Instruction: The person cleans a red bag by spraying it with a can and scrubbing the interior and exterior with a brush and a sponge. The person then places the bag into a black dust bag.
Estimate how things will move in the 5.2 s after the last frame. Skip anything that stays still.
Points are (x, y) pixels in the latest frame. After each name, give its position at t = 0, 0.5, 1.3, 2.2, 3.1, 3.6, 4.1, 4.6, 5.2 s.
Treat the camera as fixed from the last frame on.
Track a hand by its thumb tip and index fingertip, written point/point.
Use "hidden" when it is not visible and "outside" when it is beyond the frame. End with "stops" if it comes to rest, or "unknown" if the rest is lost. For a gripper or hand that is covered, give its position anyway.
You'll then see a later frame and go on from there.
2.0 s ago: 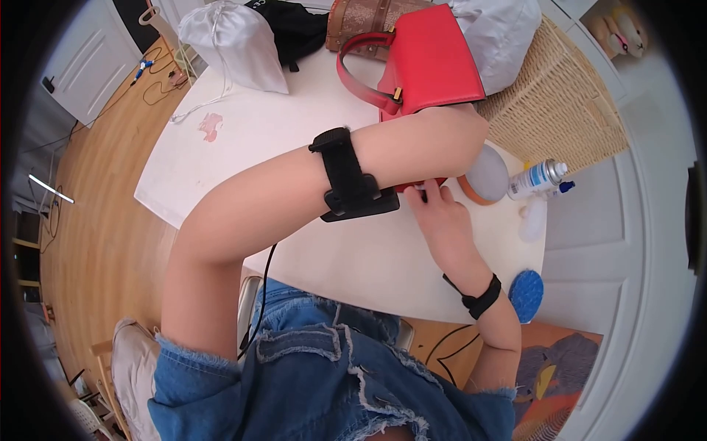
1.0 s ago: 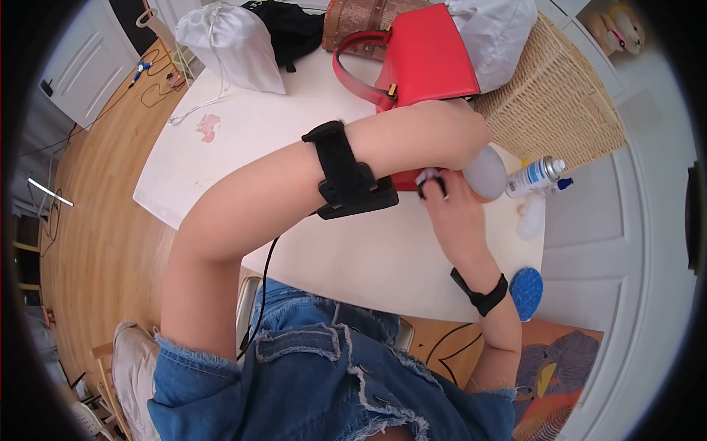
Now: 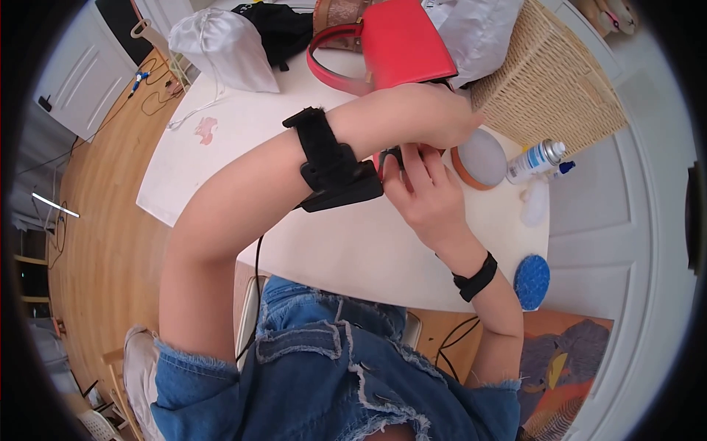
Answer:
black and white round brush: (391, 162) (396, 165) (394, 186) (467, 187) (500, 201) (518, 209) stops
round grey and orange sponge: (479, 160) (479, 160) (479, 160) (479, 160) (478, 158) (484, 160) (431, 165) (432, 164) (431, 181)
left hand: (469, 127)/(441, 127) (459, 130)/(429, 125) (467, 133)/(434, 131) (465, 136)/(432, 135) (470, 137)/(439, 136) (490, 129)/(446, 134) (478, 114)/(440, 127) (482, 118)/(443, 129) (487, 130)/(452, 134)
right hand: (399, 177)/(393, 159) (393, 193)/(393, 171) (400, 204)/(395, 188) (465, 199)/(477, 182) (483, 170)/(499, 159) (498, 168)/(510, 153) (451, 179)/(466, 161) (458, 172)/(471, 151) (452, 179)/(454, 164)

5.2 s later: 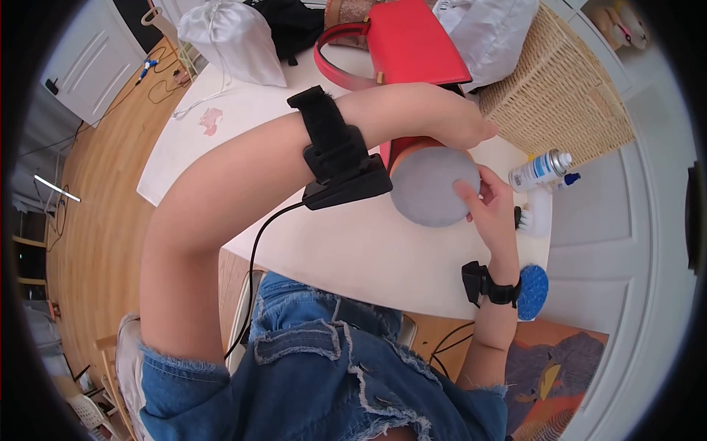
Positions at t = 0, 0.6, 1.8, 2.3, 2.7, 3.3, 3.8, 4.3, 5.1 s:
red leather handbag: (414, 66) (420, 70) (425, 71) (424, 69) (423, 68) (428, 73) (422, 76) (427, 77) (429, 79)
round grey and orange sponge: (435, 185) (447, 199) (426, 172) (432, 186) (422, 192) (414, 210) (424, 211) (425, 214) (427, 218)
left hand: (496, 136)/(460, 138) (481, 141)/(467, 139) (455, 140)/(451, 136) (453, 142)/(456, 136) (456, 146)/(458, 134) (489, 145)/(450, 139) (486, 146)/(448, 142) (482, 144)/(440, 143) (474, 145)/(438, 144)
right hand: (457, 184)/(459, 169) (468, 196)/(472, 184) (455, 193)/(451, 169) (449, 187)/(457, 173) (448, 183)/(451, 186) (437, 200)/(437, 208) (446, 198)/(444, 207) (447, 199)/(444, 208) (456, 206)/(454, 216)

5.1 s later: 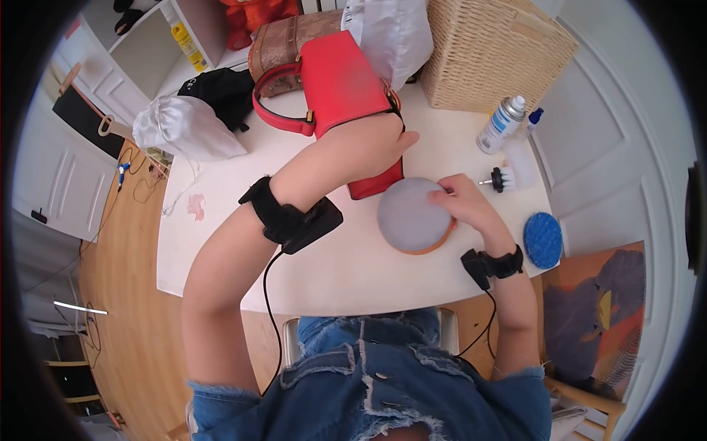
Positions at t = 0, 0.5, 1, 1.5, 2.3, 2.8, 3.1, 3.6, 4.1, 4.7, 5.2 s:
red leather handbag: (349, 99) (356, 98) (362, 108) (362, 111) (351, 146) (346, 147) (344, 150) (338, 172) (327, 215) (342, 168) (330, 151)
round grey and orange sponge: (415, 215) (454, 174) (463, 175) stops
left hand: (413, 137)/(384, 151) (393, 130)/(385, 96) (299, 111)/(287, 60) (275, 70)/(280, 58) (284, 97)/(298, 92) (289, 122)/(288, 99) (297, 146)/(292, 104) (297, 177)/(295, 119) (281, 241)/(285, 188) (305, 171)/(296, 135) (289, 121)/(294, 122)
right hand: (431, 195)/(436, 204) (470, 144)/(481, 138) (392, 138)/(406, 103) (393, 119)/(392, 87) (412, 126)/(394, 119) (404, 117)/(387, 114) (403, 119)/(386, 108) (412, 160)/(380, 137) (401, 235)/(367, 211) (423, 161)/(398, 130) (383, 137)/(384, 118)

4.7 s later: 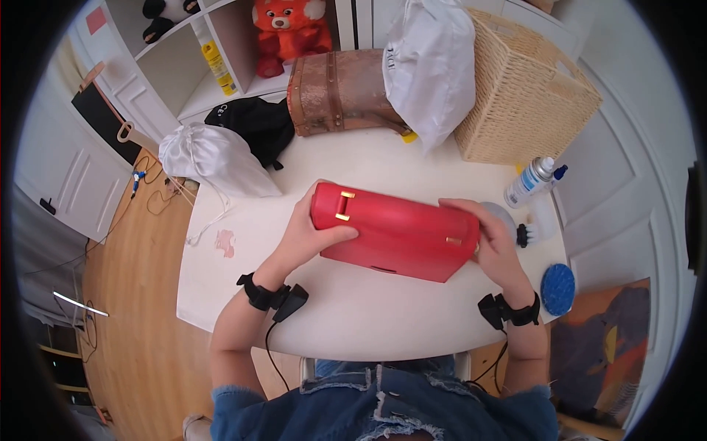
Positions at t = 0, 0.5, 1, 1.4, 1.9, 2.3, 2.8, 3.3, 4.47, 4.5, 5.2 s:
red leather handbag: (394, 234) (378, 212) (380, 205) (381, 204) (367, 192) (363, 195) (369, 195) (370, 195) (373, 196) stops
blue and white spray can: (528, 183) (528, 183) (528, 183) (527, 183) (508, 186) (402, 230) (424, 210) (398, 237) (502, 179) stops
left hand: (358, 235)/(348, 196) (342, 180)/(340, 175) (325, 201)/(335, 179) (327, 199)/(338, 177) (312, 200)/(322, 167) (303, 192)/(323, 166) (308, 195)/(324, 168) stops
right hand: (467, 230)/(449, 201) (431, 203)/(429, 180) (438, 190)/(439, 177) (527, 164)/(559, 159) (493, 185)/(539, 144) (378, 229)/(382, 180) (413, 202)/(419, 161) (398, 242)/(390, 201) (506, 162)/(531, 149) (506, 162)/(531, 150) (526, 245)/(522, 219)

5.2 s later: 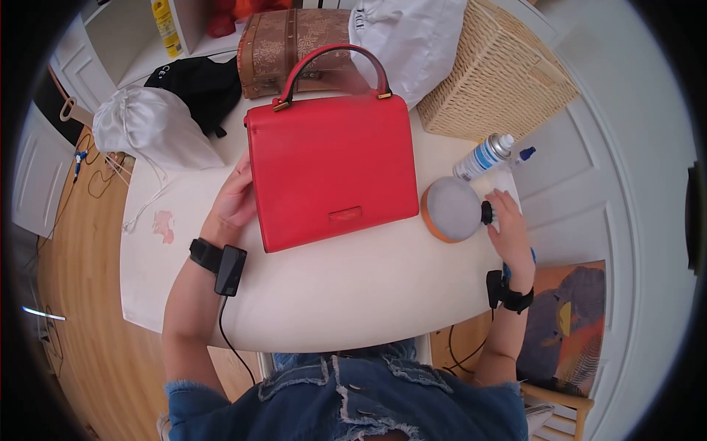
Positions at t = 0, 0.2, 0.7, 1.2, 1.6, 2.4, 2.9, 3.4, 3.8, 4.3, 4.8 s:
black and white round brush: (488, 212) (485, 217) (488, 192) (285, 158) (327, 138) (319, 210) (311, 193) (304, 165) (396, 111) (289, 183) (258, 234)
right hand: (493, 223)/(491, 197) (486, 228)/(484, 203) (476, 204)/(499, 181) (282, 180)/(281, 128) (310, 156)/(328, 103) (327, 246)/(313, 198) (314, 220)/(312, 176) (301, 196)/(307, 143) (382, 121)/(402, 90) (297, 212)/(288, 157) (277, 258)/(245, 220)

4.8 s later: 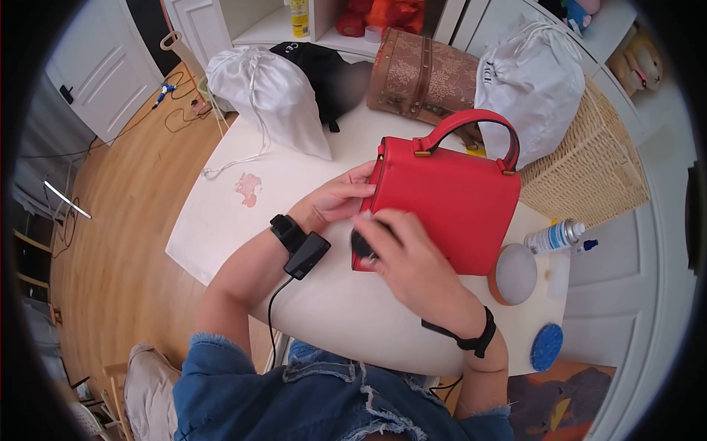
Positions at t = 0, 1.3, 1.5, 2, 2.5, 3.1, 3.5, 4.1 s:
black and white round brush: (367, 238) (489, 213) (483, 211) (477, 201) (435, 254) (406, 272) (416, 264) (380, 273)
right hand: (372, 264)/(363, 222) (482, 240)/(488, 202) (479, 232)/(488, 197) (468, 224)/(479, 188) (442, 275)/(438, 243) (422, 290)/(408, 265) (427, 285)/(413, 256) (396, 293)/(385, 273)

